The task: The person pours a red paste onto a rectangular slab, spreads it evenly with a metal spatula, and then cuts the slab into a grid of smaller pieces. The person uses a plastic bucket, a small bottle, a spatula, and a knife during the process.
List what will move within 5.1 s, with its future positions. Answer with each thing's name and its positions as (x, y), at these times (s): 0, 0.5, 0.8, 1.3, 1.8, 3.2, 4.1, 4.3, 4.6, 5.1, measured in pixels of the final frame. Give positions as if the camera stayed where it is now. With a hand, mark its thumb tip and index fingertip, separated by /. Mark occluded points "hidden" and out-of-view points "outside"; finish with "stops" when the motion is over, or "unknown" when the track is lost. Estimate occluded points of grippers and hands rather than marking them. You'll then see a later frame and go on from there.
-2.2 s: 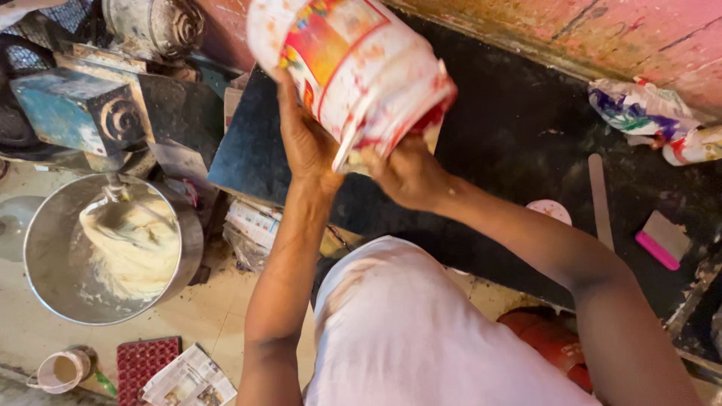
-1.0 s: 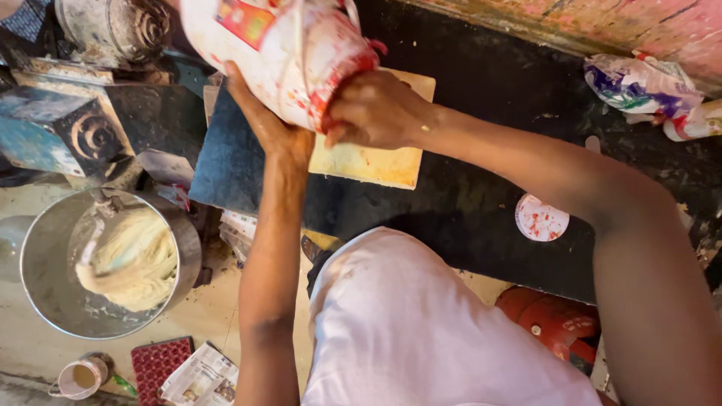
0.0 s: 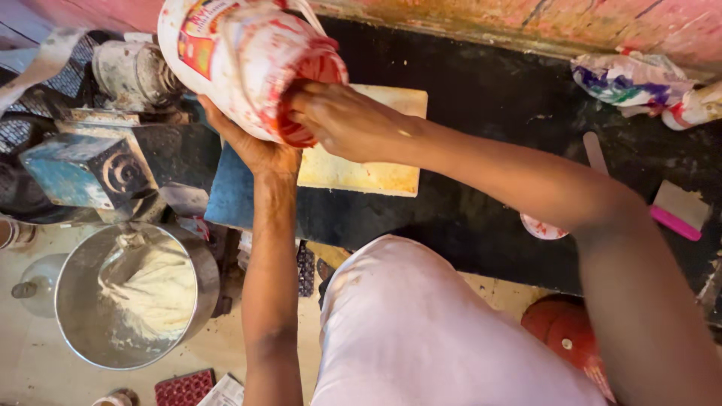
white plastic jam bucket: (250, 65) (286, 74) (303, 79) (303, 74) (319, 84) (189, 124) (318, 124) (322, 126) (319, 103) (341, 105)
left hand: (198, 101)/(232, 53) (201, 112)/(238, 58) (214, 102)/(245, 49) (212, 87)/(244, 35) (212, 86)/(257, 30) (138, 164)/(151, 118) (236, 131)/(276, 87) (233, 120)/(273, 81) (211, 100)/(253, 51) (245, 130)/(274, 87)
right hand: (300, 130)/(285, 103) (285, 88)/(280, 70) (303, 84)/(299, 70) (317, 95)/(316, 90) (318, 102)/(315, 107) (341, 118)/(354, 110) (299, 161)/(294, 152) (317, 144)/(313, 135) (308, 114)/(303, 105) (318, 150)/(311, 141)

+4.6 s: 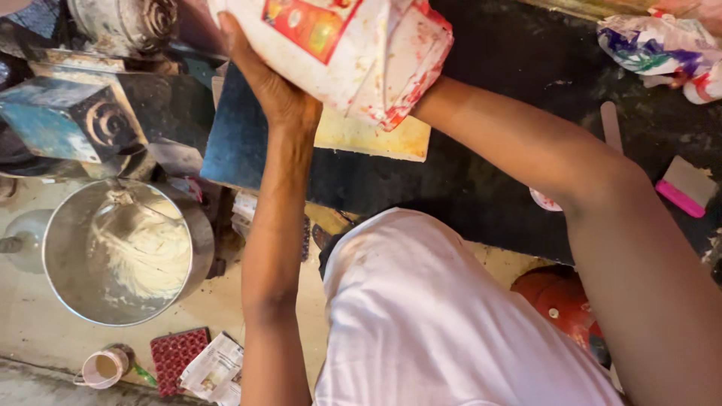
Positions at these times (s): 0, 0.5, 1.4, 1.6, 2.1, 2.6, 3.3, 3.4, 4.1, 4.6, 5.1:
white plastic jam bucket: (336, 51) (360, 54) (289, 70) (285, 61) (290, 57) (276, 30) (282, 46) (289, 58) (329, 115) (313, 130) (261, 163)
left hand: (219, 40)/outside (256, 76)/(286, 31) (220, 82)/(252, 17) (219, 87)/(252, 24) (236, 87)/(275, 30) (230, 72)/(256, 20) (247, 140)/(139, 26) (240, 130)/(181, 50) (268, 167)/(268, 104) (230, 140)/(268, 117) (180, 192)/(209, 157)
right hand: (324, 63)/(317, 54) (332, 105)/(324, 96) (322, 108)/(315, 96) (333, 117)/(324, 103) (372, 63)/(340, 61) (360, 16)/outside outside outside (397, 36)/(374, 58) (379, 121)/(406, 136) (377, 30)/(350, 32)

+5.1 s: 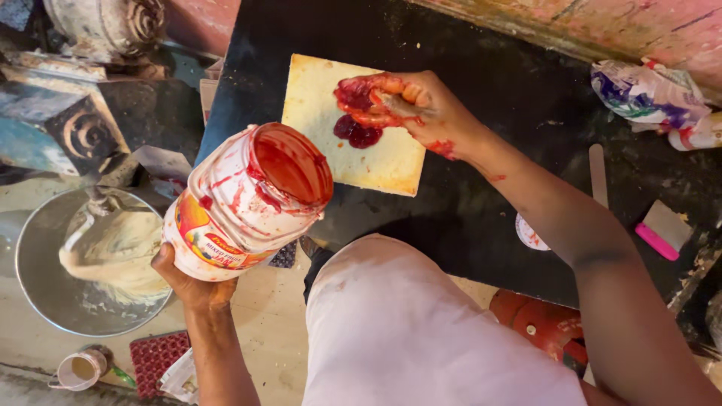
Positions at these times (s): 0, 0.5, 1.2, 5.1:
white plastic jam bucket: (248, 203) (221, 237) (275, 222) (528, 171)
left hand: (160, 243)/(192, 195) (135, 297)/(166, 232) (190, 243)/(229, 196) (534, 131)/(528, 123)
right hand: (378, 94)/(348, 87) (373, 87)/(371, 75) (326, 260)/(342, 233) (569, 200)/(572, 204)

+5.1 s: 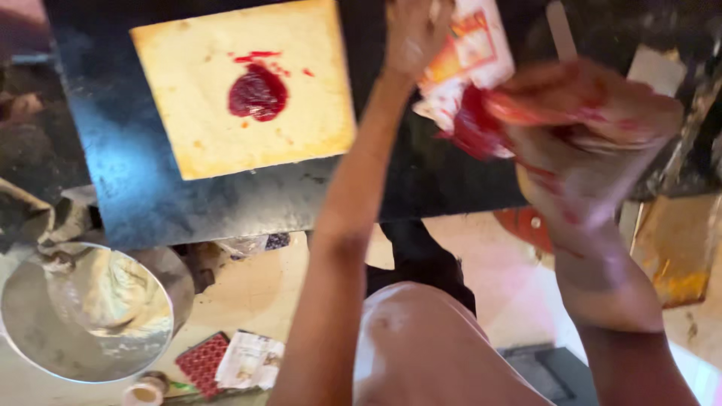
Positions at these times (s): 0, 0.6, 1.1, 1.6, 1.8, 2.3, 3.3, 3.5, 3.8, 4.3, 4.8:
white plastic jam bucket: (465, 62) (475, 73) (470, 62) (425, 69) (360, 128) (198, 337) (249, 311) (259, 303) (270, 338) (256, 321) (257, 266)
left hand: (452, 4)/outside (447, 52)/(427, 27) (399, 27)/(401, 22) (323, 126)/(282, 70) (232, 242)/(170, 124) outside/(28, 319) (149, 392)/(178, 282) outside/(168, 291) outside/(182, 299) outside/(169, 291) (168, 360)/(168, 241)
right hand: (503, 117)/(510, 118) (513, 30)/(500, 18) (560, 109)/(528, 88) (613, 63)/(590, 44) (571, 125)/(538, 110) (335, 274)/(312, 255) (384, 337)/(372, 318) (368, 275)/(372, 270) (396, 379)/(383, 344) (361, 364)/(384, 323) (309, 329)/(276, 342)

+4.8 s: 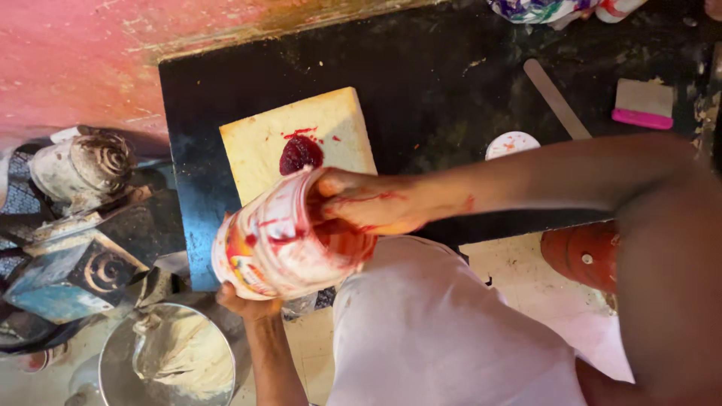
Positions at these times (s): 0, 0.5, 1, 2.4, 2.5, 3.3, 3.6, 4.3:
white plastic jam bucket: (288, 237) (314, 260) (256, 206) (236, 173) (230, 176) (216, 170) (211, 168) (184, 164)
left hand: (225, 285)/(231, 220) (245, 266)/(264, 214) (193, 268)/(215, 212) (180, 207)/(150, 194) (189, 208)/(123, 186) (158, 197)/(122, 171) (196, 177)/(98, 171) (118, 234)/(79, 186)
right hand: (313, 225)/(293, 232) (384, 312)/(378, 312) (289, 220)/(268, 227) (243, 196)/(232, 208) (238, 190)/(227, 202) (234, 185)/(224, 198) (242, 167)/(234, 183) (192, 155)/(187, 174)

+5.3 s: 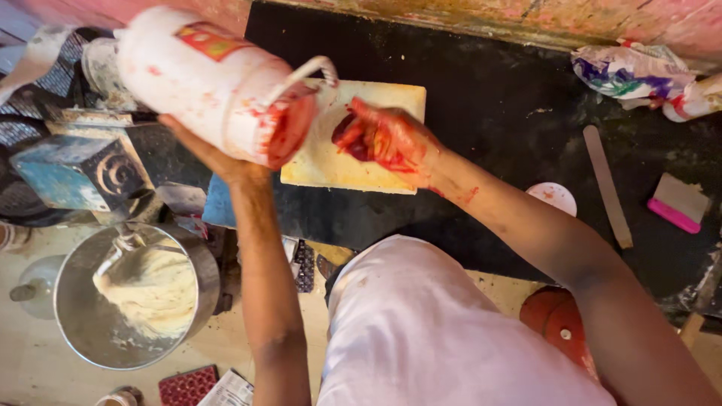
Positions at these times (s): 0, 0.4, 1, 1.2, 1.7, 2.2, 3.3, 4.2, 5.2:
white plastic jam bucket: (220, 88) (139, 142) (205, 136) (220, 118) (432, 69) (482, 105) (526, 117) stops
long metal spatula with dark handle: (611, 203) (611, 203) (611, 203) (611, 203) (611, 203) (611, 203) (599, 242) (366, 226) (343, 161)
left hand: (156, 123)/(183, 78) (101, 202)/(111, 146) (157, 175)/(182, 125) (175, 152)/(201, 104) (376, 75)/(432, 54) (455, 124)/(479, 129) (596, 254)/(604, 248) (357, 233)/(369, 245) (337, 169)/(344, 188)
right hand: (356, 107)/(347, 137) (320, 108)/(333, 103) (371, 80)/(373, 85) (383, 56)/(370, 100) (433, 135)/(444, 119) (477, 102)/(490, 97) outside (402, 237)/(374, 94) (472, 101)/(459, 66)

